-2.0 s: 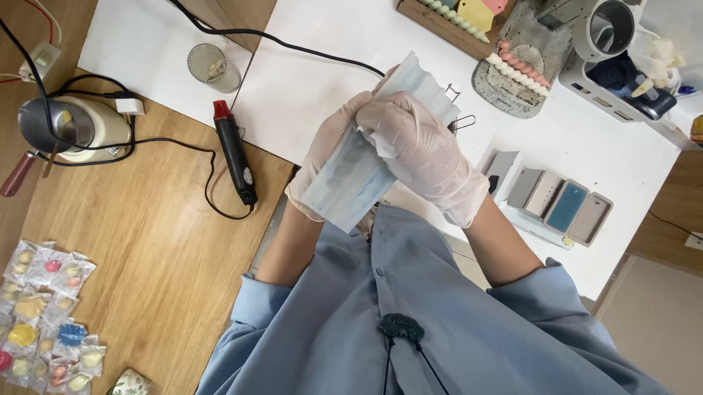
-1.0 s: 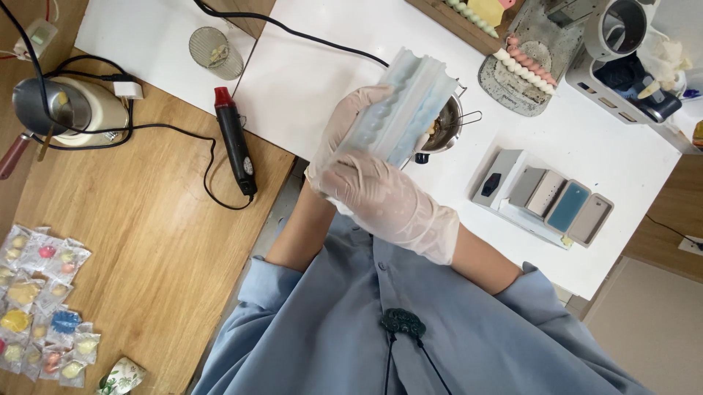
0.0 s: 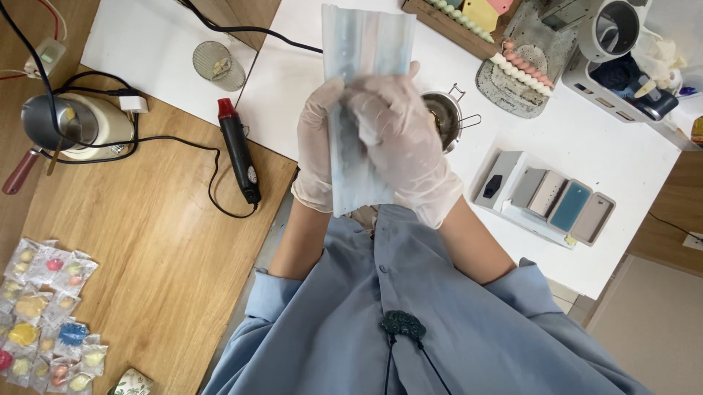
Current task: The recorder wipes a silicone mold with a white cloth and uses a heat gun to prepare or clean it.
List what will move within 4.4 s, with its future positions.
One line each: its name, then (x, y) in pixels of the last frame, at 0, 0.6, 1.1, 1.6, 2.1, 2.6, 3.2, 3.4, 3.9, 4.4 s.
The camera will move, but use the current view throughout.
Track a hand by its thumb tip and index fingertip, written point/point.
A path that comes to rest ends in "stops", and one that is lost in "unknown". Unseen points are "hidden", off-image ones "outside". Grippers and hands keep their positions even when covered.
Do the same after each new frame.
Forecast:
light blue silicone mold: (365, 104) (357, 92) (364, 81) (399, 73) (474, 113) (429, 156) (404, 175) (403, 167) (400, 149) (408, 81)
white cloth: (368, 123) (378, 215) (458, 196) (486, 155) (539, 167) (464, 149) (427, 170) (461, 156) (405, 132) (402, 132)
left hand: (333, 81)/(359, 73) (319, 67)/(369, 22) (305, 52)/(376, 20) (324, 57)/(405, 32) (432, 69)/(493, 70) (407, 134)/(436, 119) (361, 150)/(377, 84) (342, 140)/(378, 68) (365, 96)/(399, 58) (367, 88)/(400, 70)
right hand: (361, 118)/(351, 102) (369, 207)/(358, 186) (469, 189)/(459, 179) (489, 157)/(495, 130) (534, 160)/(551, 143) (449, 140)/(467, 106) (412, 168)/(406, 155) (451, 143)/(444, 143) (402, 128)/(394, 116) (396, 127)/(402, 99)

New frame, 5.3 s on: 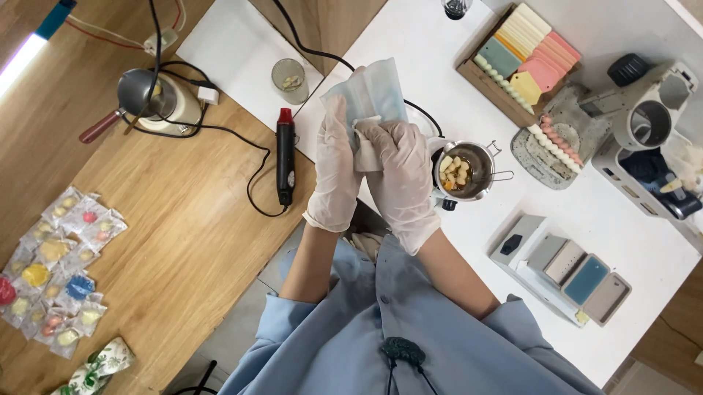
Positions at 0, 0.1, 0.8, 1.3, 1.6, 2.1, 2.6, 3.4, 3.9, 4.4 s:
light blue silicone mold: (368, 104) (354, 108) (285, 138) (268, 159) (247, 161) (200, 200) (196, 209) (180, 226) (197, 226) (205, 204)
white cloth: (366, 148) (355, 153) (296, 163) (285, 156) (266, 174) (231, 254) (232, 252) (226, 239) (244, 253) (251, 242)
left hand: (333, 101)/(356, 87) (322, 108)/(341, 93) (234, 128)/(258, 95) (185, 140)/(219, 109) (198, 170)/(227, 135) (167, 230)/(186, 181) (155, 240)/(179, 191) (128, 239)/(153, 183) (147, 244)/(167, 190) (161, 222)/(178, 174)
right hand: (363, 144)/(362, 124) (350, 150)/(348, 133) (292, 166)/(281, 150) (280, 147)/(273, 147) (264, 164)/(255, 159) (219, 252)/(197, 242) (217, 266)/(214, 261) (210, 239)/(200, 237) (234, 258)/(226, 248) (253, 242)/(233, 231)

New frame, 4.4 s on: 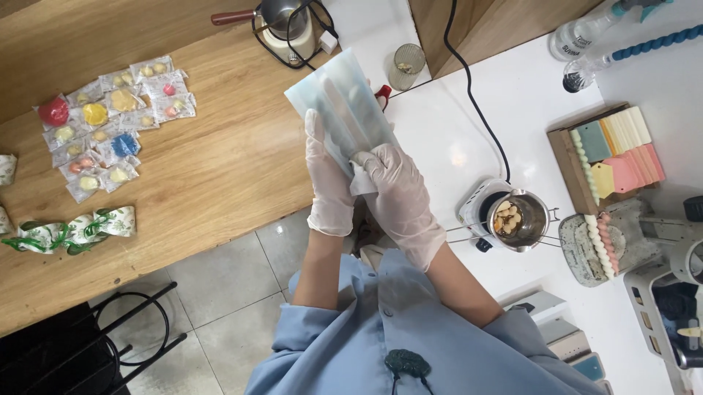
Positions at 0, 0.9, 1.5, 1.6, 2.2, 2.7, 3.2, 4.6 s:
light blue silicone mold: (344, 123) (382, 121) (346, 103) (338, 104) (313, 149) (283, 154) (279, 166) (261, 194)
white cloth: (364, 176) (379, 165) (371, 172) (368, 170) (386, 172) (339, 198) (360, 202) (382, 230)
left hand: (310, 114)/(333, 87) (359, 128)/(372, 122) (322, 119)/(348, 95) (318, 122)/(342, 97) (276, 147)/(320, 111) (271, 157)/(301, 126) (258, 163)/(292, 132) (246, 197)/(253, 187)
right hand: (364, 177)/(356, 158) (379, 170)/(383, 147) (367, 162)/(365, 146) (363, 162)/(361, 148) (376, 170)/(366, 158) (341, 206)/(322, 181) (343, 210)/(338, 203) (383, 237)/(374, 223)

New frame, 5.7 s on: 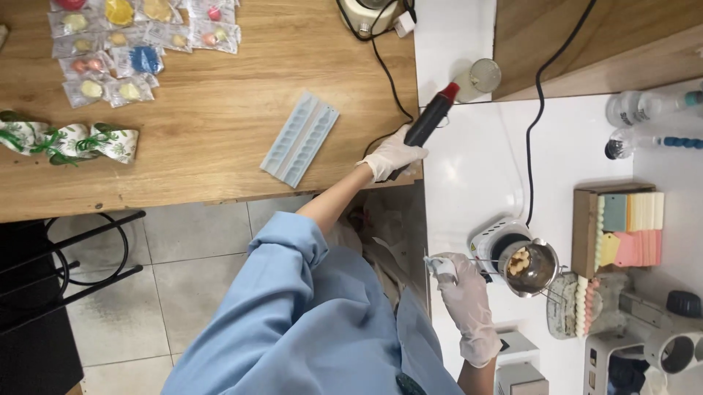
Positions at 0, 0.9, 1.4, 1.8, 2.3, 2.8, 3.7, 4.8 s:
light blue silicone mold: (300, 140) (276, 161) (205, 253) stops
black heat gun with red nozzle: (426, 124) (49, 274) (156, 236) (144, 220) (297, 237) (277, 272) (270, 317) (265, 302)
left hand: (427, 153)/(419, 140) (212, 311)/(180, 198) (294, 254)/(246, 195) (300, 254)/(254, 171) (339, 268)/(318, 207) (313, 204)/(291, 197) (273, 211)/(282, 208) (277, 208)/(283, 203)
right hand: (442, 271)/(436, 261) (304, 177)/(310, 171) (400, 151)/(395, 156) (412, 238)/(420, 223) (368, 245)/(363, 218) (353, 255)/(345, 247) (344, 288)/(336, 284) (320, 264)/(325, 266)

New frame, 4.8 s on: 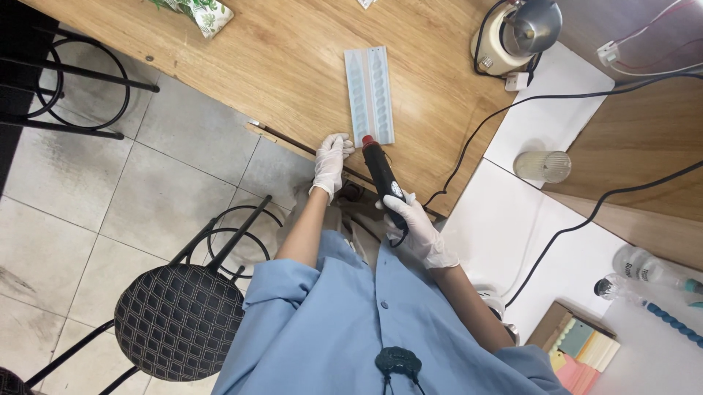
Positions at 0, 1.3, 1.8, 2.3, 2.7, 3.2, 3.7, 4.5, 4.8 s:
black heat gun with red nozzle: (384, 181) (383, 182) (379, 182) (381, 180) (386, 179) (386, 163) (386, 173) (391, 161) (396, 160)
right hand: (386, 199)/(382, 205) (387, 196)/(383, 202) (384, 193)/(379, 199) (385, 190)/(379, 198) (391, 189)/(384, 197) (391, 172)/(386, 176) (394, 181)/(386, 189) (397, 167)/(387, 181) (404, 165)/(396, 175)

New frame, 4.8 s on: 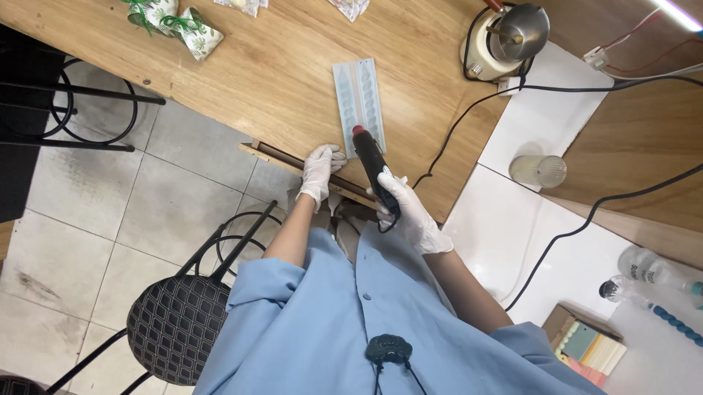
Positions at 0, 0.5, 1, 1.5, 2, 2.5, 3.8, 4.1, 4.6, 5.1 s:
black heat gun with red nozzle: (375, 170) (363, 172) (354, 156) (353, 155) (355, 151) (349, 123) (354, 98) (355, 107) (357, 97) (361, 94)
right hand: (382, 175)/(376, 184) (371, 182)/(365, 196) (363, 166)/(357, 174) (360, 164)/(354, 177) (364, 157)/(355, 173) (357, 130)/(349, 148) (361, 100)/(356, 109) (364, 106)/(357, 118) (367, 98)/(359, 106) (369, 94)/(362, 105)

